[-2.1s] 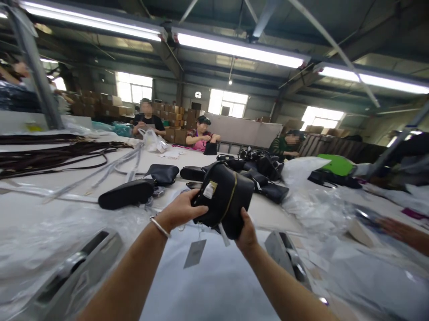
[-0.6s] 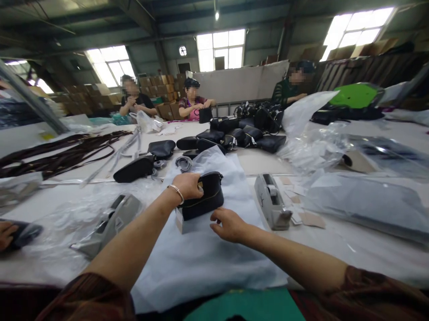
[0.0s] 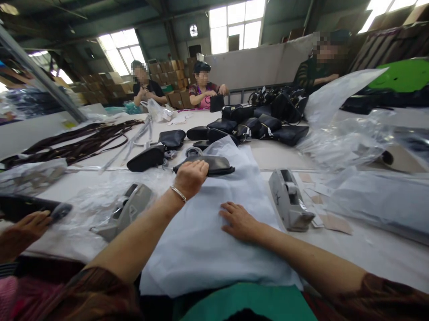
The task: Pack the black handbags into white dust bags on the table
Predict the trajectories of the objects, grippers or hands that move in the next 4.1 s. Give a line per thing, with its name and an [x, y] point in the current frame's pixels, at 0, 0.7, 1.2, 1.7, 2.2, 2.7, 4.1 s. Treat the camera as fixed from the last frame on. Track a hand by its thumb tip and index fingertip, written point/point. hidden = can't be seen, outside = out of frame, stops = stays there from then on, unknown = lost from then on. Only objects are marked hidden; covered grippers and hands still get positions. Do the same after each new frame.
black leather handbag: [208, 166] [206, 174] [207, 174] stops
small white paper piece: hidden hidden hidden hidden [234, 191] [211, 201] [211, 201]
left hand: [207, 175]/[208, 165] [206, 189]/[212, 173] unknown
right hand: [225, 227]/[220, 214] [323, 150]/[318, 150] [348, 141]/[356, 140] [416, 125]/[406, 129] [247, 190]/[248, 191] [219, 207]/[217, 207] [216, 210]/[220, 200]

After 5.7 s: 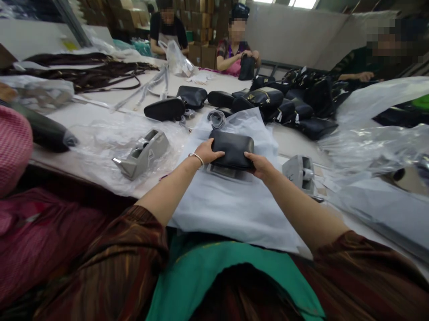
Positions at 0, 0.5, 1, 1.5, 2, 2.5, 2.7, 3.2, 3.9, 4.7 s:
black leather handbag: [232, 151] [232, 150] [231, 151] [230, 152] [231, 154] [229, 156] [227, 158] [228, 161] stops
coiled wrapped strap: [217, 119] [217, 119] [217, 119] [217, 119] [217, 119] [217, 119] [217, 119] [214, 119] [214, 92] [219, 117]
left hand: [223, 155]/[213, 140] [224, 151]/[219, 142] [228, 169]/[231, 167] [232, 173]/[232, 173] [225, 142]/[225, 142] [231, 152]/[234, 141] [230, 153]/[232, 141] [229, 153]/[229, 140] stops

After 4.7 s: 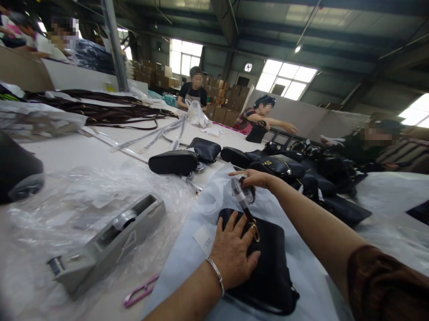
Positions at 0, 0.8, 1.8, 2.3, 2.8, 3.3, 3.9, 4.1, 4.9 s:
black leather handbag: [256, 259] [256, 259] [256, 259] [256, 259] [256, 259] [256, 259] [256, 259] [256, 259] [256, 269]
coiled wrapped strap: [243, 188] [271, 232] outside [271, 181] [228, 182] stops
thin white wrapping sheet: [245, 276] [245, 276] [245, 276] [243, 267] [243, 274] [246, 295] [245, 308] [247, 305] [242, 297]
left hand: [262, 255]/[258, 225] [260, 254]/[258, 227] [250, 250]/[247, 234] [251, 263]/[250, 248] [249, 262]/[256, 242] [236, 247]/[233, 234] [249, 302]/[251, 286] [249, 305]/[265, 290] [265, 293]/[282, 282]
right hand: [242, 187]/[231, 178] [273, 220]/[264, 220] [270, 320]/[257, 313] [274, 184]/[266, 187] [240, 189]/[240, 189] [287, 283]/[268, 243] [273, 265]/[264, 255] [271, 262]/[266, 256] [275, 261]/[270, 257]

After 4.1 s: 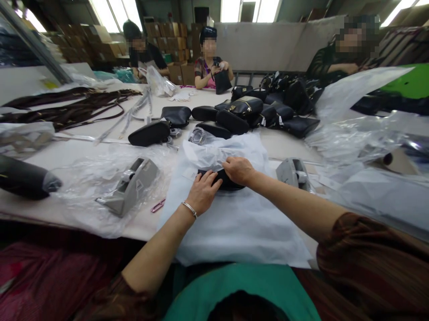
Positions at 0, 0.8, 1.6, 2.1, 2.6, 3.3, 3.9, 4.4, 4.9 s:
black leather handbag: [222, 178] [222, 178] [219, 174] [220, 173] [222, 171] [220, 182] [221, 199] [222, 205] [222, 205]
thin white wrapping sheet: [231, 203] [230, 205] [228, 204] [228, 205] [231, 204] [232, 204] [230, 209] [227, 209] [220, 199]
left hand: [215, 191]/[223, 181] [224, 184]/[235, 176] [216, 195]/[210, 193] [214, 174]/[215, 184] [222, 172]/[224, 179] [231, 188]/[227, 192] [230, 207]/[230, 208] [206, 207]/[210, 176] [170, 208]/[170, 214]
right hand: [226, 168]/[226, 168] [227, 166]/[228, 168] [224, 169]/[225, 170] [225, 168]/[225, 170] [226, 166]/[226, 168] [227, 190]/[226, 191] [234, 213]/[234, 215] [234, 221]/[233, 222] [233, 225]/[231, 226]

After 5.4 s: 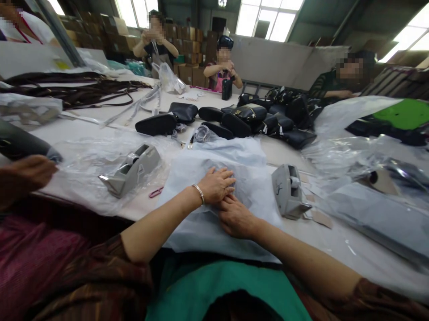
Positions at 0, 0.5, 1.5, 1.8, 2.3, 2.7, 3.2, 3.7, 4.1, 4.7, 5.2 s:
left hand: [234, 189]/[237, 182] [228, 199]/[233, 178] [234, 175]/[233, 164] [232, 192]/[230, 170] stops
right hand: [221, 222]/[219, 219] [225, 187]/[224, 171] [227, 193]/[224, 178] [228, 195]/[227, 178] [230, 221]/[225, 202] [231, 255]/[226, 247] [230, 253]/[230, 255] [223, 256]/[226, 258] [229, 248]/[227, 256] [230, 248]/[228, 248] [230, 257]/[230, 254]

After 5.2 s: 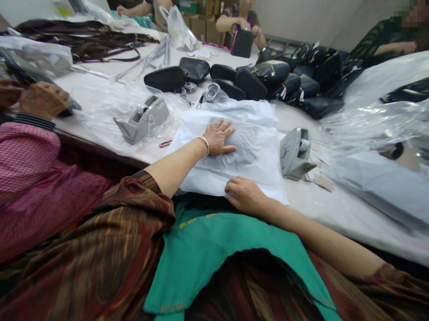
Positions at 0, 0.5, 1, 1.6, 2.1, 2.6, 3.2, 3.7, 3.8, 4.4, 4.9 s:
thin white wrapping sheet: [228, 152] [228, 152] [228, 154] [227, 153] [227, 154] [224, 145] [218, 146] [217, 144] [217, 145] [215, 143] [223, 144]
left hand: [236, 149]/[234, 128] [236, 149]/[234, 128] [236, 150]/[234, 128] [231, 164]/[234, 135] [232, 163]/[234, 139] [228, 148]/[230, 148] [190, 138]/[196, 141] [194, 120]/[195, 115] [193, 119]/[193, 114] [186, 118]/[182, 115] [227, 147]/[235, 142]
right hand: [227, 197]/[227, 195] [231, 179]/[231, 182] [230, 186]/[228, 187] [234, 187]/[228, 187] [235, 182]/[231, 183] [233, 139]/[232, 143] [235, 138]/[239, 144] [235, 138]/[239, 144] [234, 138]/[239, 144] stops

